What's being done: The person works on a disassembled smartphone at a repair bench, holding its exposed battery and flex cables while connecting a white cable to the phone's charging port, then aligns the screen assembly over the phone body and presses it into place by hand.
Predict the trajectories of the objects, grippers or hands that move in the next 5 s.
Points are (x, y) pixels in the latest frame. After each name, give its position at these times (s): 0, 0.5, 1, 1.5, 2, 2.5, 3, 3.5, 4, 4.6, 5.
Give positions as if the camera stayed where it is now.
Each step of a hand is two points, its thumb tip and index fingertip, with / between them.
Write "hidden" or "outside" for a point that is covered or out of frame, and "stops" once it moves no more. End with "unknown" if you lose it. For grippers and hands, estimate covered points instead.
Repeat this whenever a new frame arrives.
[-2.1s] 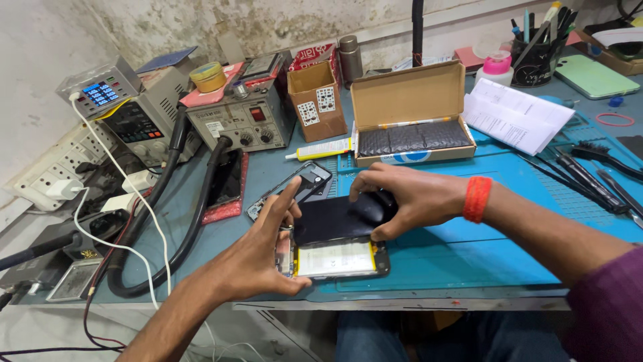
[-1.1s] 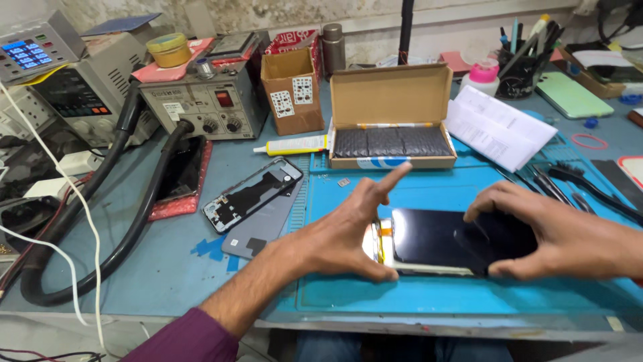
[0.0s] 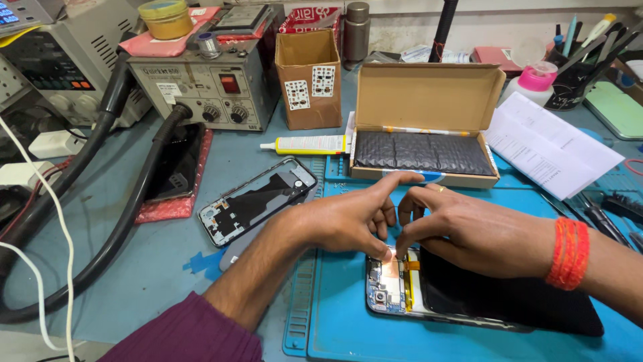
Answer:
left hand: (390, 262)/(421, 177) (389, 262)/(419, 177) (388, 262)/(416, 178) (403, 272)/(426, 207) (400, 261)/(423, 219) (400, 259)/(425, 220) (399, 262)/(426, 225) (399, 264)/(430, 229) (398, 263)/(429, 230) (397, 264)/(432, 231) (397, 265)/(430, 220)
right hand: (426, 254)/(400, 260) (426, 254)/(397, 259) (418, 244)/(405, 245) (444, 244)/(429, 226) (455, 250)/(441, 235) (457, 246)/(446, 233) (456, 247)/(444, 232) (458, 247)/(446, 231) (459, 246)/(447, 232) (461, 246)/(450, 232) (467, 246)/(453, 232)

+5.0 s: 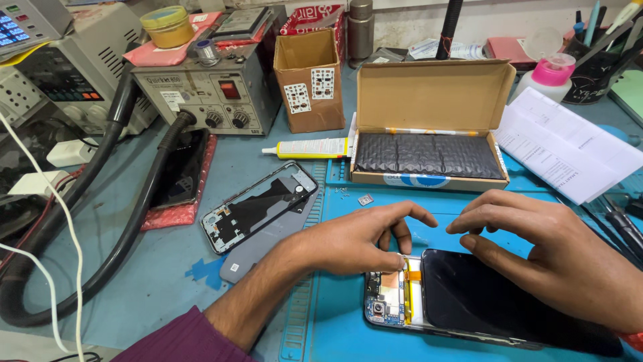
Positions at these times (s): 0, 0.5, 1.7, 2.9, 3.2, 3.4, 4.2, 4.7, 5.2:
left hand: (399, 271)/(434, 224) (397, 286)/(439, 225) (395, 296)/(441, 229) (403, 310)/(441, 224) (402, 311)/(444, 224) (401, 307)/(442, 225) (401, 299)/(441, 222) (404, 310)/(444, 223) (377, 311)/(436, 230)

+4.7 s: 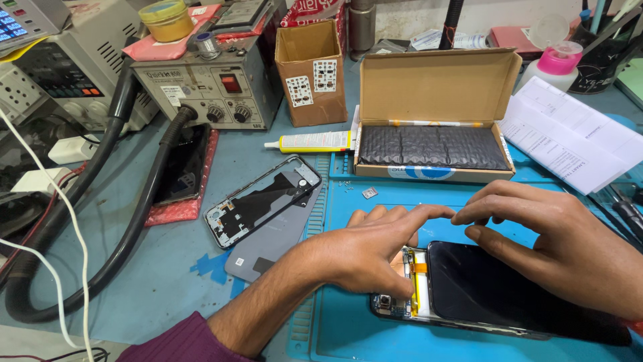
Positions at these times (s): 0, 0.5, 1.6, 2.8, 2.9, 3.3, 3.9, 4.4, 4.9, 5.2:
left hand: (410, 299)/(449, 212) (383, 300)/(441, 219) (369, 304)/(444, 220) (396, 302)/(442, 218) (396, 301)/(441, 218) (399, 310)/(445, 219) (406, 316)/(450, 227) (403, 317)/(448, 226) (405, 305)/(442, 226) (401, 292)/(434, 218)
right hand: (476, 243)/(463, 227) (480, 240)/(466, 224) (480, 237)/(463, 222) (481, 237)/(467, 223) (482, 237)/(467, 223) (482, 238)/(466, 223) (482, 235)/(466, 222) (489, 331)/(478, 309) (470, 360)/(458, 327) (469, 359)/(455, 322)

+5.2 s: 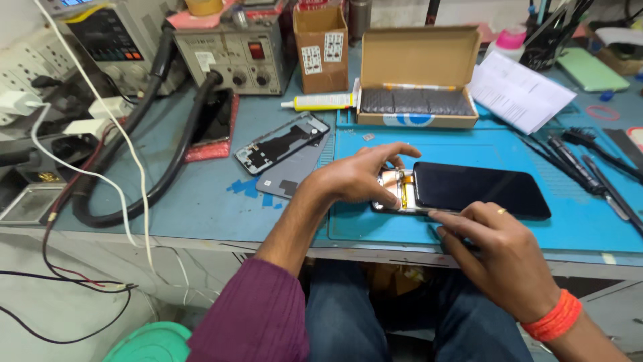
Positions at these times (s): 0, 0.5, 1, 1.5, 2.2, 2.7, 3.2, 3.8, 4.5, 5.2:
left hand: (393, 210)/(418, 154) (394, 209)/(414, 156) (394, 208)/(414, 155) (393, 207)/(414, 155) (395, 209)/(415, 158) (392, 209)/(413, 160) (392, 208)/(413, 162) (390, 209)/(412, 164) stops
right hand: (443, 236)/(432, 211) (437, 237)/(427, 214) (439, 232)/(435, 219) (439, 228)/(436, 216) (439, 225)/(430, 214) (434, 222)/(435, 214) (434, 221)/(435, 214) (429, 218)/(444, 210) unknown

